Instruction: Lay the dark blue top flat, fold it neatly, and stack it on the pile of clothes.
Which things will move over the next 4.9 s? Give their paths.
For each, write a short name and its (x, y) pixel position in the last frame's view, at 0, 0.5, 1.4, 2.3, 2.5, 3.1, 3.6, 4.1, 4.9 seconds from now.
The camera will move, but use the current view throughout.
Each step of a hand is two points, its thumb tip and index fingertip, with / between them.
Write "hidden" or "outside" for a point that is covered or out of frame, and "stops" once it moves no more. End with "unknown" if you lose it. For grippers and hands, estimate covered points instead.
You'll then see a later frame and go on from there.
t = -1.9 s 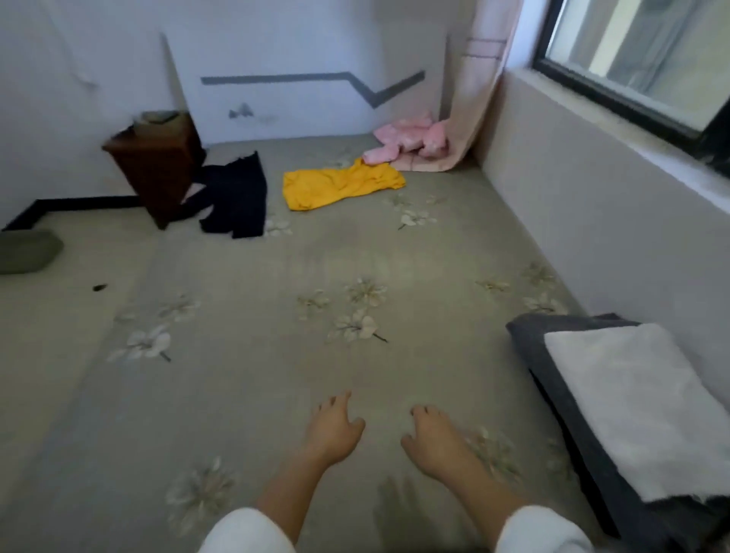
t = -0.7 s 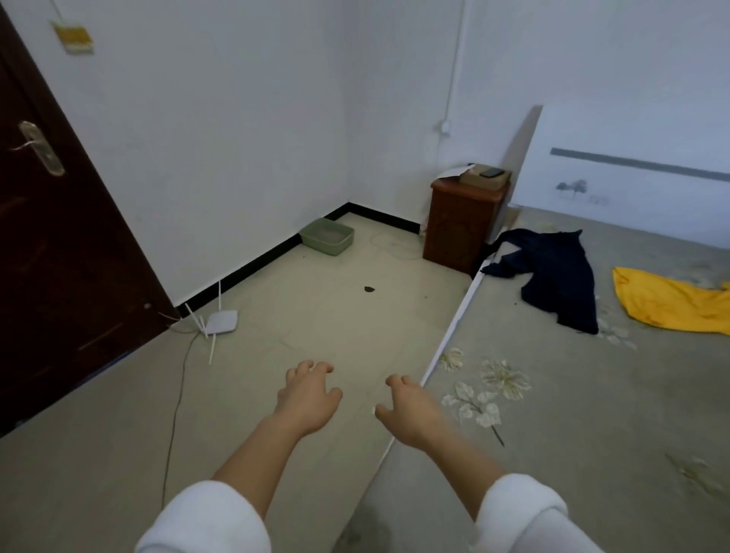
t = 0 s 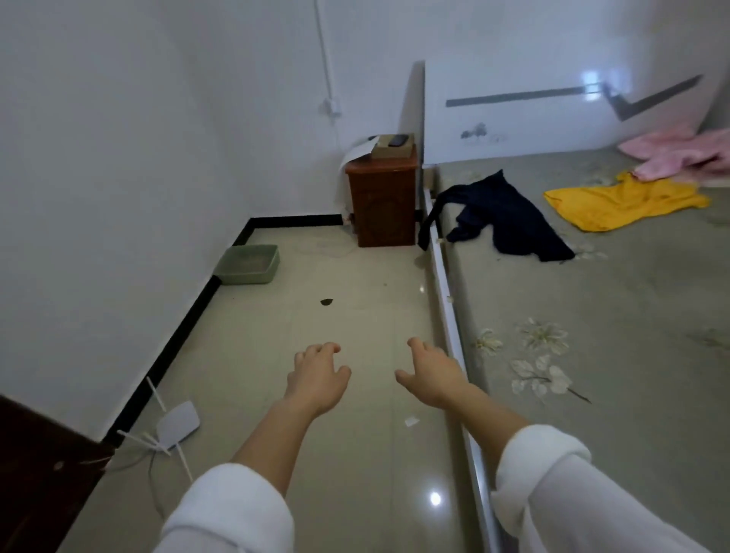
dark blue long-sleeved top: (509, 216) (509, 216) (509, 216) (509, 216) (509, 214) (491, 182) (507, 155) (555, 150) (621, 141)
left hand: (342, 363)/(336, 343) (410, 255)/(408, 245) (437, 174)/(436, 173) (461, 183)/(459, 178) (462, 190)/(460, 189) (473, 154)/(482, 156) (515, 94)/(510, 104) (610, 53)/(605, 53) (643, 54)/(617, 64)
right hand: (397, 368)/(412, 343) (445, 265)/(463, 254) (469, 184)/(481, 185) (470, 196)/(486, 195) (479, 202)/(481, 202) (499, 151)/(494, 152) (530, 101)/(536, 98) (576, 81)/(574, 95) (640, 104)/(653, 96)

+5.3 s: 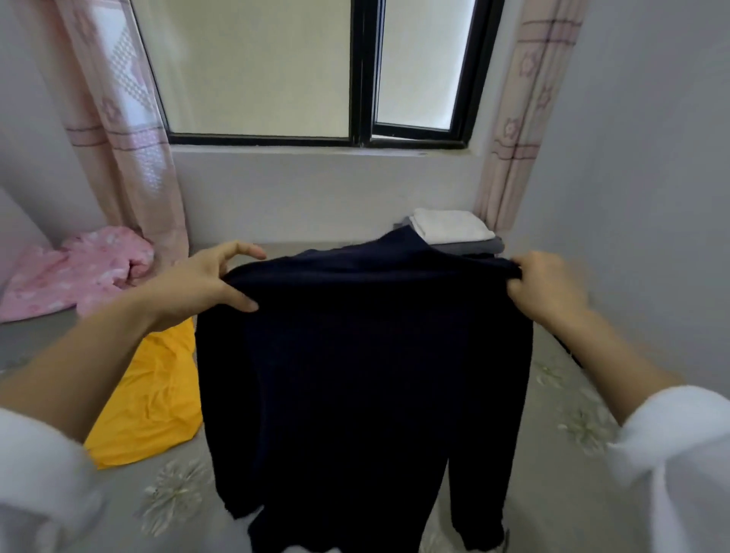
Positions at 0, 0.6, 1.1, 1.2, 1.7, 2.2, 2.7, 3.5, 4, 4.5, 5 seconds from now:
dark blue long-sleeved top: (359, 393) (398, 310) (394, 418) (392, 435) (391, 459) (392, 467) (393, 465) (375, 447) (380, 454) (383, 447) (379, 462)
left hand: (263, 315)/(272, 270) (288, 284)/(305, 258) (305, 498)/(325, 472) (315, 525)/(329, 498) outside outside (346, 503)/(325, 477) (327, 366)/(323, 380) (306, 358)/(300, 353) (360, 385)/(351, 369) (360, 385)/(350, 371)
right hand: (521, 278)/(513, 280) (532, 268)/(514, 255) (518, 448)/(500, 441) (513, 484)/(497, 475) outside outside (427, 488)/(433, 486) (388, 414)/(392, 398) (388, 415)/(392, 399) (420, 357)/(426, 358) (475, 381)/(481, 377)

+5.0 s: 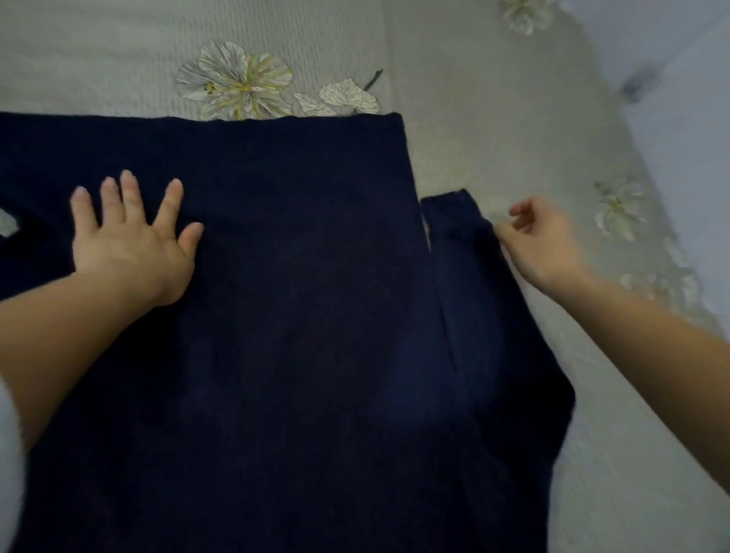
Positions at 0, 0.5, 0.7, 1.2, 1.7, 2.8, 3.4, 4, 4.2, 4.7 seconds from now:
dark blue long-sleeved top: (245, 399) (274, 435) (300, 469) (260, 413) outside (490, 505) (320, 477) (239, 441) (237, 403) (231, 444)
left hand: (193, 222)/(168, 180) (419, 406)/(410, 354) (516, 357)/(523, 350) (498, 413)/(514, 384) (633, 392)/(636, 370) (605, 472)/(587, 418) (545, 409)/(554, 405) (138, 239)/(109, 204) (159, 313)/(49, 277) outside
right hand: (493, 227)/(506, 218) (550, 307)/(581, 322) (607, 373)/(657, 379) (569, 453)/(573, 378) outside outside (661, 473)/(652, 460) (481, 452)/(473, 431) (486, 449)/(484, 455) outside

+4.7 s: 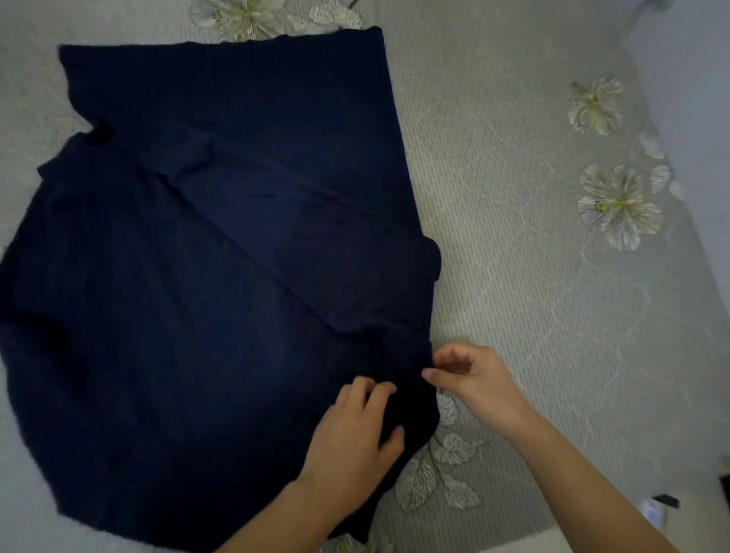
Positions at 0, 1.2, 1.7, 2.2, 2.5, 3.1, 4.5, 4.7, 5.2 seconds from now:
dark blue long-sleeved top: (245, 268) (255, 282) (271, 271) (191, 276) (165, 272) (266, 271) (245, 272) (257, 285) (292, 270)
left hand: (407, 419)/(398, 377) (263, 366)/(276, 348) outside/(5, 319) outside outside/(29, 334) (97, 250)/(75, 246) (214, 369)/(215, 297) (161, 445)/(132, 353) (172, 446)/(159, 391)
right hand: (420, 376)/(422, 370) (310, 313)/(309, 263) (152, 300)/(160, 245) (160, 301)/(171, 252) (162, 300)/(177, 252) (168, 300)/(179, 253) (285, 215)/(280, 226) (262, 218)/(260, 233) (344, 172)/(352, 170)

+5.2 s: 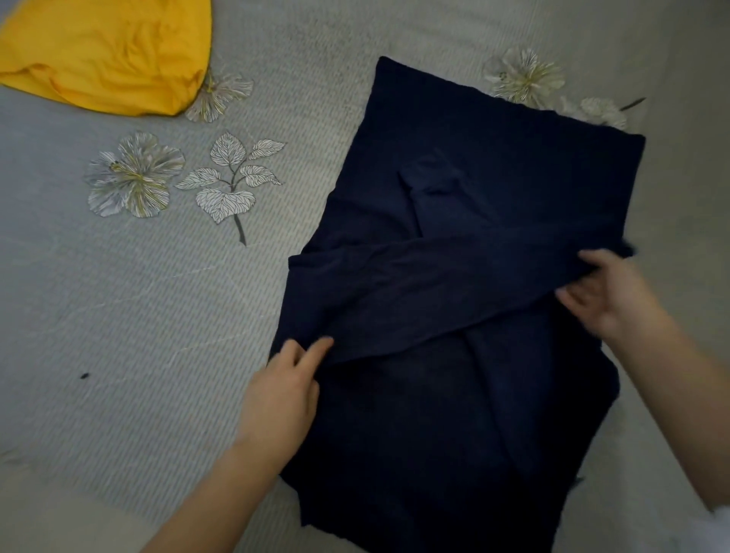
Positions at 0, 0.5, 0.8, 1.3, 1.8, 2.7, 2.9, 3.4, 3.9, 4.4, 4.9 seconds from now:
dark blue long-sleeved top: (451, 302) (450, 303) (444, 305) (444, 305) (443, 305) (410, 383) (414, 351) (411, 320) (421, 309) (423, 307) (413, 313)
left hand: (309, 391)/(325, 343) (320, 398)/(328, 364) (349, 412)/(351, 357) (242, 472)/(321, 419) (331, 434)/(332, 416) (325, 388)/(343, 388) (357, 306)/(358, 307) (354, 208)/(339, 171) (295, 306)/(263, 287) (249, 348)/(246, 365) (308, 359)/(286, 322)
right hand: (572, 252)/(570, 251) (559, 294)/(593, 285) (453, 400)/(467, 347) outside/(467, 500) (539, 523)/(503, 459) (567, 483)/(531, 446) (580, 392)/(543, 359) (557, 290)/(586, 276) (556, 394)/(575, 394) (554, 442)/(555, 468) (578, 446)/(570, 445)

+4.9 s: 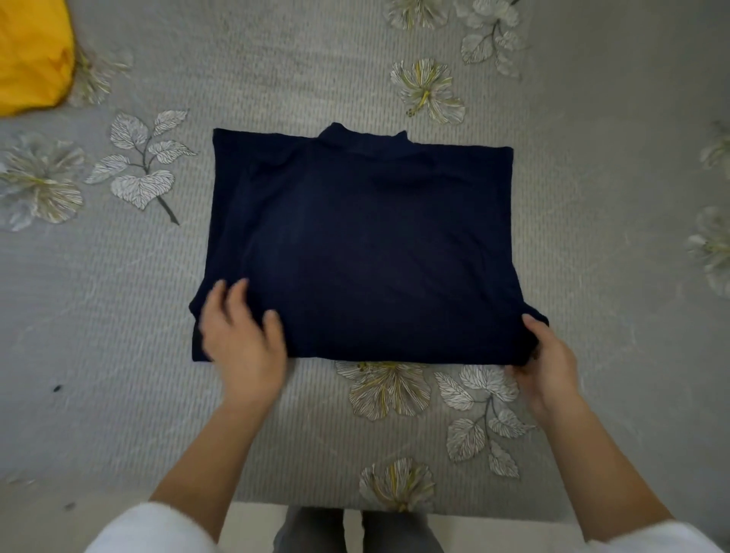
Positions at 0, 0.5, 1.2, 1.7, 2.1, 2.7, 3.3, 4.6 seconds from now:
dark blue long-sleeved top: (363, 251) (361, 250) (288, 242) (277, 259) (298, 259) (269, 261) (230, 285) outside
left hand: (268, 312)/(237, 284) (369, 323)/(356, 284) (176, 282)/(218, 275) (187, 316)/(188, 294) (211, 319)/(196, 299) (142, 318)/(144, 305) (135, 341)/(96, 345) outside
right hand: (517, 318)/(513, 321) (474, 286)/(471, 256) (204, 306)/(214, 273) (237, 202)/(242, 196) (196, 184)/(198, 190) (328, 258)/(334, 262) (279, 208)/(288, 183) outside

